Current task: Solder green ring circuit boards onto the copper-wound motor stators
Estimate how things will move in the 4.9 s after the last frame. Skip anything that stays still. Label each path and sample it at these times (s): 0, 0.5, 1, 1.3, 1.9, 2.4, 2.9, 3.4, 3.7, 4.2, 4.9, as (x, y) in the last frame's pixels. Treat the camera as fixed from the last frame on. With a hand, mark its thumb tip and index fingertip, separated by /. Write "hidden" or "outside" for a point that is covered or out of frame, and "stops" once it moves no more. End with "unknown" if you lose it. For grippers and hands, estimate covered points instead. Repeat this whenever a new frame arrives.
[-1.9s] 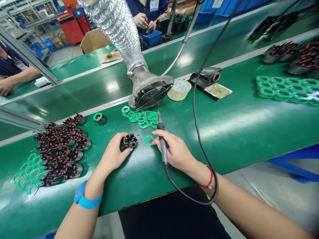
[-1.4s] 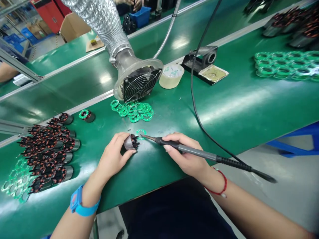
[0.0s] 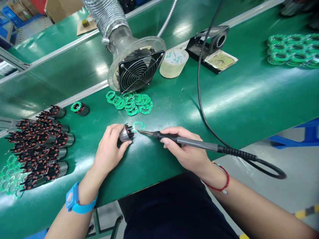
grey soldering iron: (184, 141) (178, 146) (168, 138) (150, 138) (157, 134) (140, 136) (151, 143) (151, 146) (150, 146) (137, 135) (146, 147)
copper-wound motor stator: (126, 133) (126, 134) (130, 143) (133, 141) (135, 141) (132, 137) (133, 144) (133, 144) (131, 143) (129, 137) (128, 139)
green ring circuit board: (139, 126) (139, 126) (142, 128) (139, 140) (147, 135) (133, 134) (135, 141) (133, 142) (132, 140) (129, 135) (128, 137)
left hand: (128, 140)/(126, 127) (128, 140)/(126, 128) (135, 148)/(132, 131) (134, 147)/(134, 135) (120, 144)/(129, 134) (128, 141)/(130, 131) (138, 145)/(137, 134) (132, 149)/(138, 135) (134, 144)/(134, 127) (116, 142)/(119, 144) (120, 136)/(119, 139)
right hand: (163, 138)/(160, 134) (160, 138)/(153, 128) (146, 131)/(147, 117) (134, 146)/(134, 124) (143, 141)/(140, 120) (129, 139)/(127, 124) (144, 142)/(135, 130) (142, 142)/(135, 133) (142, 143)/(135, 134) (127, 142)/(122, 128) (135, 141)/(124, 128)

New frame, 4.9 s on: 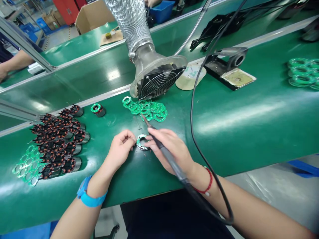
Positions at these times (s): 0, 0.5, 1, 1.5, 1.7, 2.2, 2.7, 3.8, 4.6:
grey soldering iron: (165, 153) (191, 152) (156, 150) (160, 142) (156, 148) (163, 153) (192, 149) (159, 146) (166, 149)
right hand: (153, 145)/(146, 131) (165, 146)/(160, 145) (150, 148)/(139, 134) (149, 144)/(145, 127) (145, 149)/(140, 133) (151, 145)/(144, 134) (168, 146)/(159, 141) (148, 148)/(142, 131) (153, 143)/(146, 131)

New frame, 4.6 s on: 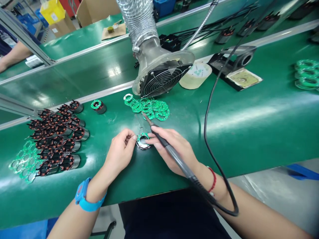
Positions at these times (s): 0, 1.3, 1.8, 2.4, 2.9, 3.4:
grey soldering iron: (169, 149) (170, 142) (163, 146) (161, 144) (161, 143) (167, 145)
green ring circuit board: (144, 140) (145, 140) (145, 139) (146, 137) (148, 137) (151, 142)
left hand: (135, 136)/(135, 141) (133, 136)/(133, 140) (144, 148)/(143, 131) (145, 147)/(142, 130) (145, 144)/(144, 132) (144, 146)/(149, 130)
right hand: (155, 143)/(149, 130) (155, 139)/(153, 124) (150, 142)/(149, 129) (148, 141)/(148, 127) (148, 139)/(149, 127) (152, 144)/(153, 130)

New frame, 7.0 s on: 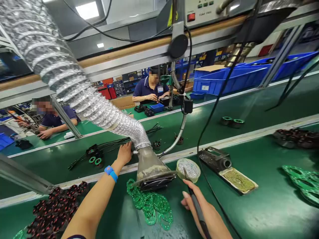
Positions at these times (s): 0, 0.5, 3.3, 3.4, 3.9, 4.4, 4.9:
grey soldering iron: (198, 209) (198, 207) (206, 214) (207, 218) (212, 227) (205, 238) (188, 233)
bunch of copper-wound stators: (157, 145) hidden (131, 152) (126, 156) (86, 189) (90, 185) (90, 185)
right hand: (186, 192)/(184, 183) (186, 193)/(183, 183) (194, 195)/(186, 184) (195, 197)/(186, 184) (192, 209)/(186, 192) (192, 226)/(188, 207) (175, 230)/(175, 213)

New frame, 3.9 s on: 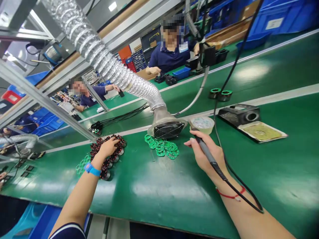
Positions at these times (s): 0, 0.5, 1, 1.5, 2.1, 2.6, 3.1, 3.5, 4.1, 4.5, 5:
grey soldering iron: (205, 149) (197, 153) (187, 156) (176, 161) (169, 179) (192, 196) (199, 198) (199, 198) (198, 200) stops
copper-wound motor stator: hidden (94, 179) (137, 182) (143, 176) (148, 175) (153, 177) stops
green ring circuit board: hidden hidden hidden (169, 157) (162, 176) (162, 172) stops
left hand: (116, 147)/(120, 141) (107, 182)/(104, 176) (129, 185)/(131, 177) (144, 182)/(144, 170) (148, 181)/(155, 169) (156, 185)/(157, 173) (157, 183)/(157, 171) stops
right hand: (191, 139)/(190, 132) (187, 147)/(188, 139) (177, 155)/(179, 146) (172, 162)/(169, 154) (165, 179)/(159, 170) (181, 191)/(181, 187) (186, 190)/(185, 189) (186, 191)/(185, 188) (187, 193)/(185, 189) stops

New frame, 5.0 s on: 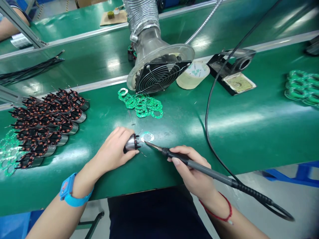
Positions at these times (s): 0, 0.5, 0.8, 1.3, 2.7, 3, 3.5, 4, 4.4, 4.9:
grey soldering iron: (189, 163) (198, 158) (226, 105) (178, 146) (150, 144) (155, 147) (165, 154) (170, 152) (173, 151) (151, 138)
copper-wound motor stator: (132, 143) (132, 143) (132, 143) (130, 142) (135, 146) (137, 144) (144, 147) (145, 146) (146, 145) (141, 138)
green ring circuit board: (147, 137) (147, 137) (147, 137) (152, 137) (142, 142) (144, 143) (146, 146) (147, 144) (147, 144) (142, 136)
left hand: (137, 149)/(136, 138) (137, 150)/(136, 138) (136, 149)/(136, 138) (139, 147)/(134, 135) (139, 150)/(143, 138) (138, 148)/(142, 138) (149, 150)/(151, 138) (151, 150)/(152, 133) (151, 156)/(151, 128) (132, 139)/(133, 142)
right hand: (174, 157)/(171, 153) (183, 153)/(183, 146) (212, 99)/(212, 86) (163, 141)/(163, 128) (145, 145)/(136, 129) (141, 147)/(141, 130) (154, 151)/(152, 135) (157, 148)/(159, 136) (158, 150)/(157, 132) (138, 142)/(139, 125)

